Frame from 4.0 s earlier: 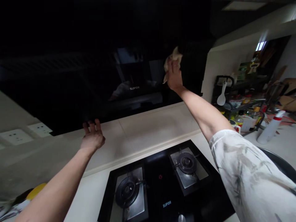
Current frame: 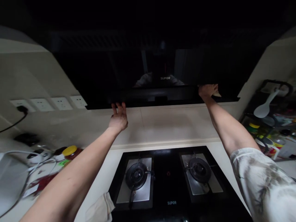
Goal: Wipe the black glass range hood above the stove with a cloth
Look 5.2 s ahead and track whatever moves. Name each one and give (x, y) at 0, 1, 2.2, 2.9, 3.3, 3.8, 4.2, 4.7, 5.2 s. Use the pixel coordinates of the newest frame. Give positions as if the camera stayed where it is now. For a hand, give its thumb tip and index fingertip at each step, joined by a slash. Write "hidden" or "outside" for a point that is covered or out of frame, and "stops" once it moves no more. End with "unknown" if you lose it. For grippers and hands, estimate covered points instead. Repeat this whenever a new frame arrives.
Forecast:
beige cleaning cloth: (215, 91) (97, 92) (187, 69) (136, 85) (166, 82) (202, 89) outside hidden outside
left hand: (127, 120)/(123, 103) (132, 118)/(133, 106) (124, 119)/(125, 104) (124, 119)/(126, 104) (123, 118)/(129, 101) (125, 119)/(128, 103) (128, 120)/(127, 101) (121, 149)/(125, 137) (115, 152)/(121, 143)
right hand: (202, 86)/(206, 84) (96, 95)/(92, 91) (187, 74)/(190, 68) (142, 87)/(136, 80) (171, 85)/(168, 76) (202, 87)/(205, 87) outside unknown

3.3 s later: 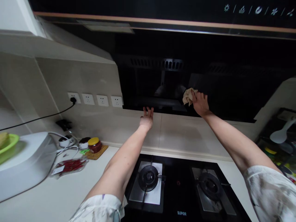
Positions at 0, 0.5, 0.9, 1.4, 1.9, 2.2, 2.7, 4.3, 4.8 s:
beige cleaning cloth: (189, 96) (222, 106) (228, 28) (73, 14) (118, 25) (201, 37) (178, 59) (118, 56) hidden
left hand: (148, 120)/(155, 107) (149, 122)/(153, 108) (152, 123)/(154, 107) (144, 147)/(147, 137) (140, 147)/(144, 141) (117, 105)/(114, 89) (79, 50)/outside (51, 50)/outside (81, 53)/outside
right hand: (194, 99)/(192, 91) (223, 105)/(224, 105) (228, 40)/(233, 16) (53, 14)/(51, 0) (116, 25)/(110, 23) (198, 45)/(192, 47) (175, 44)/(175, 47) (119, 47)/(116, 41) unknown

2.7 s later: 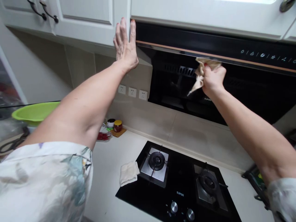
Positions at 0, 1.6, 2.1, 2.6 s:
beige cleaning cloth: (203, 71) (160, 63) hidden hidden
left hand: (146, 59)/(133, 21) (129, 56)/(134, 24) (139, 59)/(129, 27) (125, 57)/(133, 24)
right hand: (203, 61)/(202, 63) (163, 57)/(163, 54) unknown

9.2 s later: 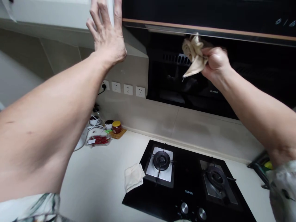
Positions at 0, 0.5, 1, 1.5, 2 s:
beige cleaning cloth: (194, 54) (175, 53) (162, 53) (208, 55) (236, 58)
left hand: (120, 46)/outside (123, 43)/outside (134, 50)/outside stops

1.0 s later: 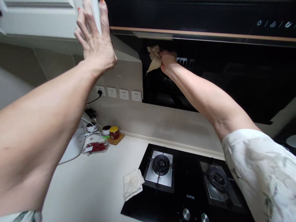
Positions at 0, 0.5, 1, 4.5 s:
beige cleaning cloth: (154, 57) (196, 58) (223, 60) (229, 59)
left hand: (126, 57)/(102, 4) (126, 56)/(102, 6) (124, 56)/(103, 5) (116, 58)/(100, 14)
right hand: (154, 43)/(159, 49) (197, 51)/(203, 47) (220, 52)/(228, 52) (230, 50)/(232, 51)

